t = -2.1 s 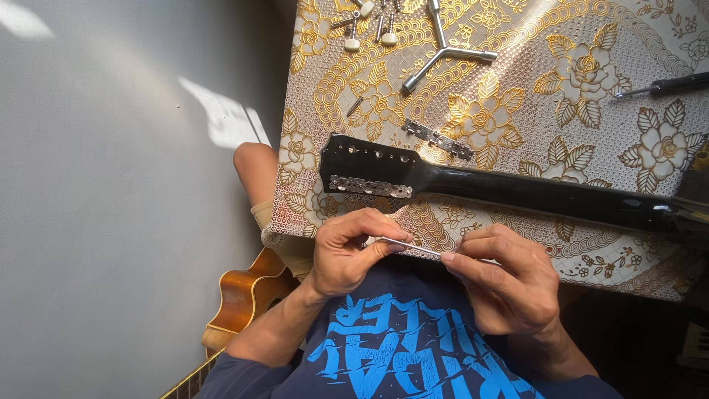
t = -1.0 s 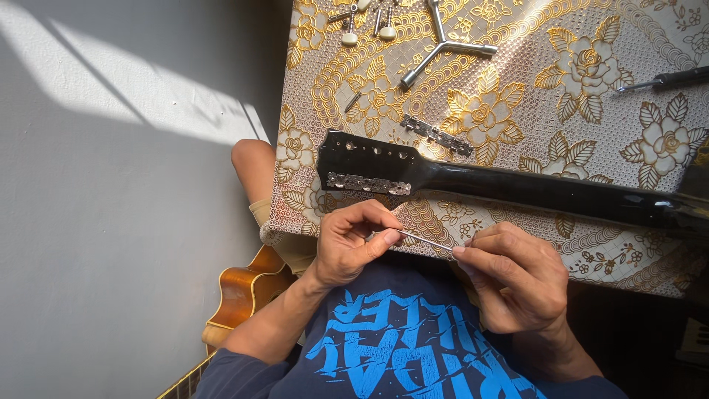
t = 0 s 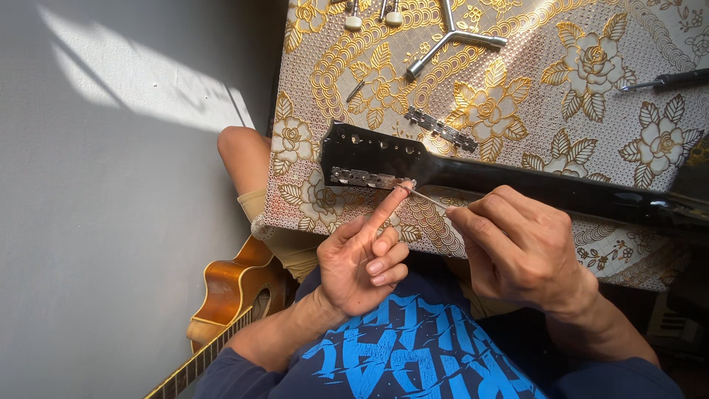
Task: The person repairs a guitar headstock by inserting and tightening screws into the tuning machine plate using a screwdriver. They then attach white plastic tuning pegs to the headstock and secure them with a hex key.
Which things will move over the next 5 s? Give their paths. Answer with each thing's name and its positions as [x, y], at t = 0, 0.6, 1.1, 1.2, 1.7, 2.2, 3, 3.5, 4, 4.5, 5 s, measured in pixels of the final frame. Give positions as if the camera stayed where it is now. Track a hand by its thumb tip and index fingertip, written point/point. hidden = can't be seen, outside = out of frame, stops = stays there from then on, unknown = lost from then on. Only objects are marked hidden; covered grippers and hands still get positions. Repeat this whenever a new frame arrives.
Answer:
red-handled screwdriver: [436, 203] [417, 200] [404, 196] [404, 197] [404, 200] [394, 200] [397, 202] [398, 204] [405, 209] stops
left hand: [362, 219]/[407, 188] [340, 224]/[398, 192] [324, 228]/[389, 193] [320, 233]/[391, 194] [318, 236]/[392, 198] [320, 226]/[386, 199] [334, 220]/[336, 209] [381, 197]/[371, 194] [383, 196]/[375, 193] [399, 211]/[399, 194] [391, 201]/[389, 192]
right hand: [464, 219]/[450, 219] [449, 219]/[444, 221] [447, 219]/[433, 218] [444, 219]/[437, 223] [444, 220]/[441, 230] [430, 217]/[426, 222] [426, 207]/[419, 213] [411, 221]/[399, 193] [446, 237]/[417, 213] [378, 240]/[457, 238] [422, 234]/[418, 212]

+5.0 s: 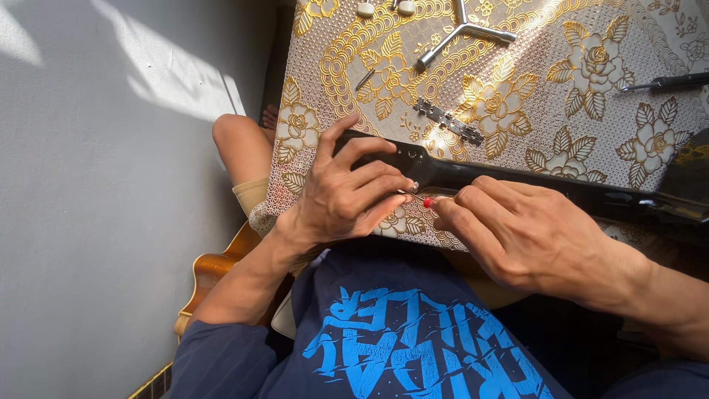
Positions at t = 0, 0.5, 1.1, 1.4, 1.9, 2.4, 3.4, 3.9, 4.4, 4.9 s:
red-handled screwdriver: [428, 203] [420, 200] [417, 194] stops
left hand: [412, 190]/[410, 181] [389, 191]/[391, 175] [389, 176]/[392, 183] [389, 177]/[391, 185] [385, 174]/[396, 182] [385, 178]/[399, 182] [389, 175]/[396, 180] stops
right hand: [447, 222]/[442, 201] [445, 223]/[448, 210] [450, 215]/[431, 188] [451, 210]/[456, 209] [460, 207]/[442, 194] [458, 209]/[452, 207] [453, 208]/[451, 218] [453, 213]/[444, 195] [429, 213]/[447, 203] [437, 207]/[454, 199]

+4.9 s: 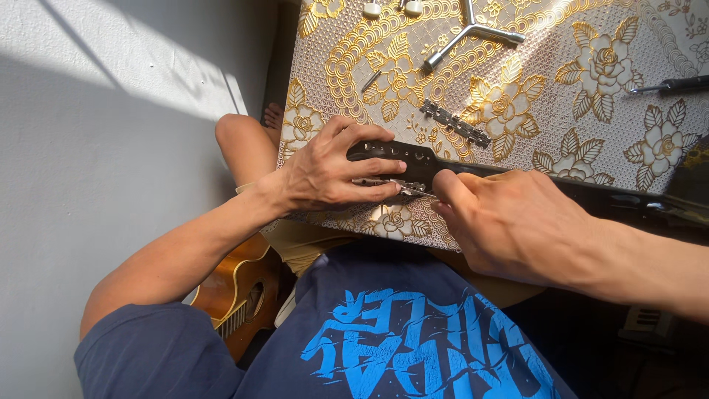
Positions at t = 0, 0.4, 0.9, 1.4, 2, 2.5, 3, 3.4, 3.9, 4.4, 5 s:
right hand: [441, 212]/[459, 204] [463, 218]/[450, 210] [447, 221]/[450, 221] [460, 222]/[437, 207] [448, 216]/[449, 211] [453, 225]/[453, 215] [456, 211]/[455, 207] [455, 212]/[445, 202] [455, 215]/[456, 212] [464, 215]/[449, 209] [464, 221]/[435, 199]

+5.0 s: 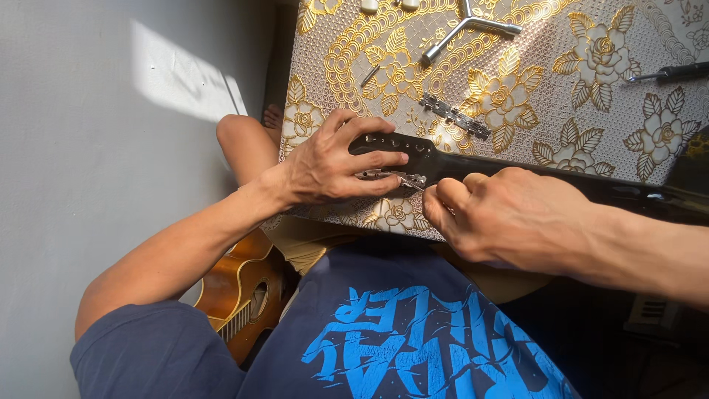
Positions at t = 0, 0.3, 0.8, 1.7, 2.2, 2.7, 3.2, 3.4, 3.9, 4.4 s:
red-handled screwdriver: [417, 187] [419, 187] [416, 183] [416, 184] [421, 186] [541, 157] [589, 141] [589, 137] [577, 127] [557, 128]
left hand: [398, 174]/[396, 179] [398, 173]/[398, 182] [396, 169]/[396, 176] [391, 166]/[397, 175] [396, 168]/[396, 174] [403, 175]/[411, 181] [412, 176]/[419, 172] [405, 188]/[414, 167] [381, 91]/[380, 83] [426, 103]/[429, 97]
right hand: [466, 213]/[436, 193] [453, 213]/[453, 200] [457, 203]/[453, 203] [453, 208]/[455, 212] [453, 211]/[452, 215] [562, 161]/[557, 146] [585, 153]/[595, 148] [588, 152]/[591, 136] [580, 135]/[583, 127] [559, 133]/[563, 126]

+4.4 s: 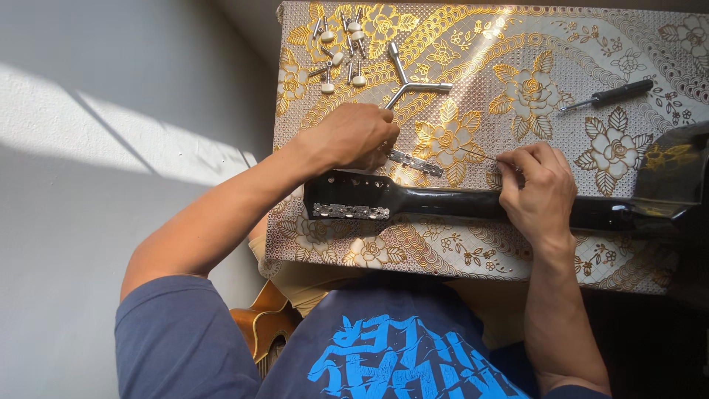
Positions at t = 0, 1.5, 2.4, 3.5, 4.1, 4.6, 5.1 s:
red-handled screwdriver: [494, 160] [450, 154] [450, 154] [450, 154] [504, 167] [418, 202] [391, 235]
metal tuning machine plate: [415, 163] [436, 175] stops
small screw: hidden hidden hidden [397, 249] [398, 252] [375, 234] [376, 237]
left hand: [380, 153]/[383, 149] [321, 185]/[318, 171] [269, 167]/[271, 162] [393, 255]/[399, 258] [392, 252]/[397, 250] [369, 233]/[373, 234] [371, 240]/[373, 237]
right hand: [500, 163]/[502, 157] [360, 71]/[367, 74] [363, 82]/[368, 70] [405, 261]/[397, 249] [494, 172]/[506, 161] [460, 217]/[432, 197] [434, 253]/[406, 239]

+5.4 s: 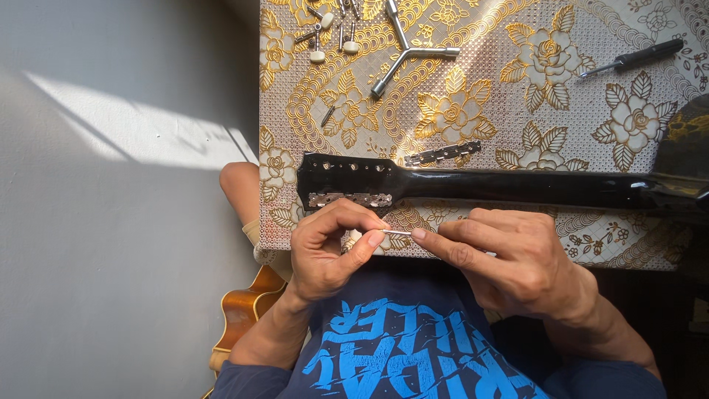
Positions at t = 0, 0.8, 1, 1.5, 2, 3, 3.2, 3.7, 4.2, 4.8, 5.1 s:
red-handled screwdriver: [403, 233] hidden hidden hidden hidden hidden hidden [347, 161] [341, 161] [337, 161] [328, 159]
metal tuning machine plate: [442, 154] [442, 154] [442, 154] [413, 154] [421, 150] [343, 150] [338, 151] [329, 157] [320, 159] stops
left hand: [380, 232]/[380, 228] [433, 191]/[436, 184] [415, 152]/[412, 136] [423, 135]/[402, 144] [399, 135]/[393, 130] [319, 159]/[316, 140] [313, 161]/[312, 140] [302, 167]/[302, 149] [299, 167]/[296, 151] [296, 169]/[294, 151] [293, 170]/[291, 154]
right hand: [457, 249]/[418, 233] [490, 236]/[465, 213] [513, 232]/[499, 207] [526, 231]/[514, 204] [520, 225]/[506, 200] [419, 165]/[374, 145] [407, 172]/[347, 149] [393, 192]/[330, 165] [377, 189]/[327, 166] [381, 177]/[325, 162] [367, 174]/[313, 158]

